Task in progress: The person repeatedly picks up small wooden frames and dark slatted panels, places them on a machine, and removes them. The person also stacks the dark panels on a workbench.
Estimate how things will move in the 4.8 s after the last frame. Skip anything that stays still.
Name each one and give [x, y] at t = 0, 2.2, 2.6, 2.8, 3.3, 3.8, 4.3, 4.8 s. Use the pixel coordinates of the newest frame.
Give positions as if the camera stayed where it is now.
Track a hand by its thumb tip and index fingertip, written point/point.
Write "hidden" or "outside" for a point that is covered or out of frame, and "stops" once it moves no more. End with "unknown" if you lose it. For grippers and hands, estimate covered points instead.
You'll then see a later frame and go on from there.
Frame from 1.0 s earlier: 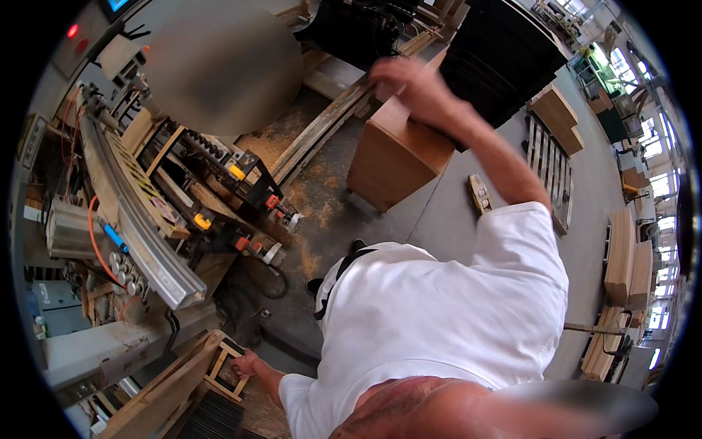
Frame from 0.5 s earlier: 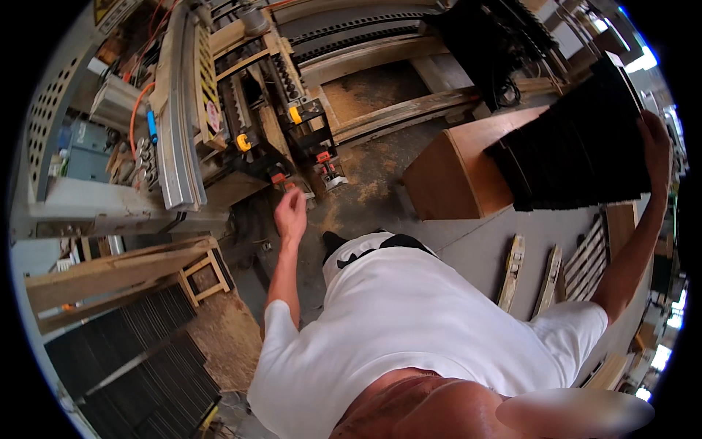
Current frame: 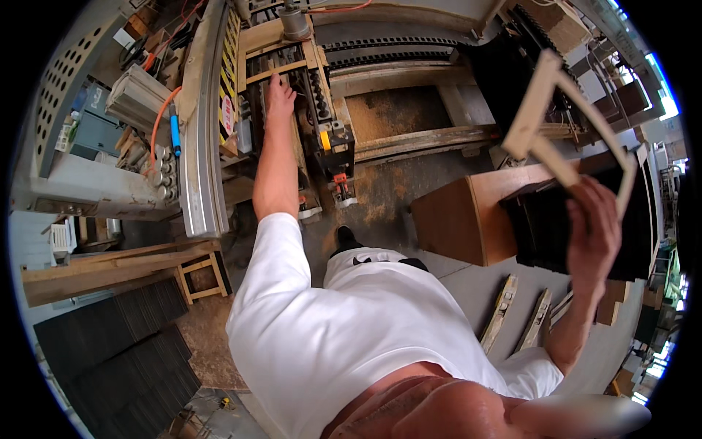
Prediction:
small rectangular wooden frame: [273, 63] [285, 282] [241, 307] [214, 303] [206, 275] [196, 281] stops
small rectangular wooden frame: [573, 134] [272, 59] [260, 60] [275, 60] stops
small rectangular wooden frame: hidden hidden hidden hidden hidden hidden [646, 223] [648, 200]
left hand: [273, 74]/[275, 82] [290, 294]/[287, 291] [246, 319]/[246, 317] [221, 314]/[223, 313] [209, 288]/[212, 292] [229, 271]/[215, 267] [229, 268]/[214, 271] [325, 221]/[320, 212]
right hand: [578, 200]/[580, 184] [281, 73]/[275, 71] [269, 68]/[267, 59] [262, 104]/[258, 97] [344, 219]/[342, 215] [364, 228]/[363, 224] [420, 213]/[419, 199] [650, 223]/[652, 216]

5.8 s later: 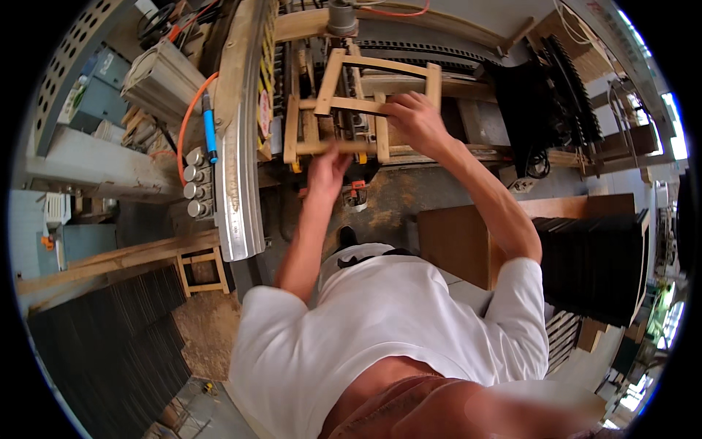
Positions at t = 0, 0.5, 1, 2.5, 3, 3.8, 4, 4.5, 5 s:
small rectangular wooden frame: [336, 128] [307, 223] [307, 253] [203, 284] [200, 277] stops
small rectangular wooden frame: [380, 87] [308, 71] [306, 56] hidden hidden [312, 56] [312, 56] [312, 56] [315, 71]
small rectangular wooden frame: hidden hidden hidden hidden hidden [648, 271] [644, 245] [650, 235] [460, 95]
left hand: [331, 145]/[333, 139] [311, 248]/[309, 239] [310, 268]/[308, 263] [206, 291]/[208, 291] [207, 297]/[208, 296] [340, 244]/[339, 238] [352, 239]/[351, 237] [322, 111]/[322, 110] [309, 80]/[312, 78]
right hand: [393, 120]/[385, 110] [324, 87]/[311, 83] [318, 70]/[309, 69] [337, 229]/[334, 223] [360, 229]/[358, 224] [654, 269]/[663, 266] [638, 270]/[642, 263] [648, 268]/[655, 256] [473, 144]/[471, 131]

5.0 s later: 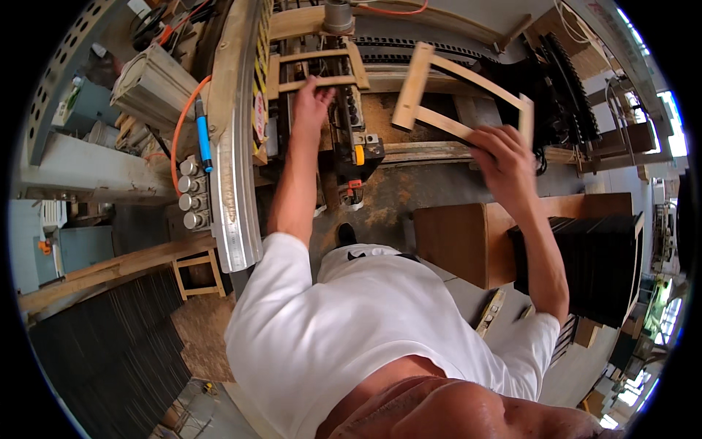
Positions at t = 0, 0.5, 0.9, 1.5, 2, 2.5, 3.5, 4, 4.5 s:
small rectangular wooden frame: [317, 70] [332, 189] [333, 210] [311, 232] [288, 268] [215, 308] [191, 281] [192, 283] [209, 291]
small rectangular wooden frame: [465, 101] [314, 79] [308, 57] stops
left hand: [311, 79]/[313, 76] [329, 218]/[329, 205] [334, 238]/[331, 229] [311, 258]/[310, 251] [290, 286]/[287, 281] [222, 313]/[222, 312] [215, 279]/[205, 282] [224, 273]/[215, 272] [237, 260]/[219, 258]
right hand: [476, 149]/[475, 137] [322, 101]/[313, 94] [319, 74]/[308, 70] [316, 70]/[307, 67] [316, 70]/[307, 65] [296, 99]/[291, 89] [382, 242]/[383, 240] [404, 259]/[403, 257] [597, 249]/[611, 241]

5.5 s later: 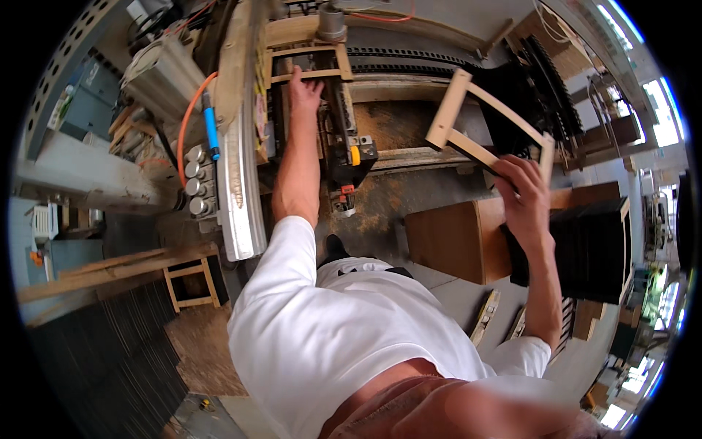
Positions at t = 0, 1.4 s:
small rectangular wooden frame: [308, 64] [305, 258]
small rectangular wooden frame: [491, 130] [298, 61]
left hand: [296, 68]/[302, 69] [305, 271]/[303, 265]
right hand: [503, 179]/[502, 165] [309, 74]/[298, 72]

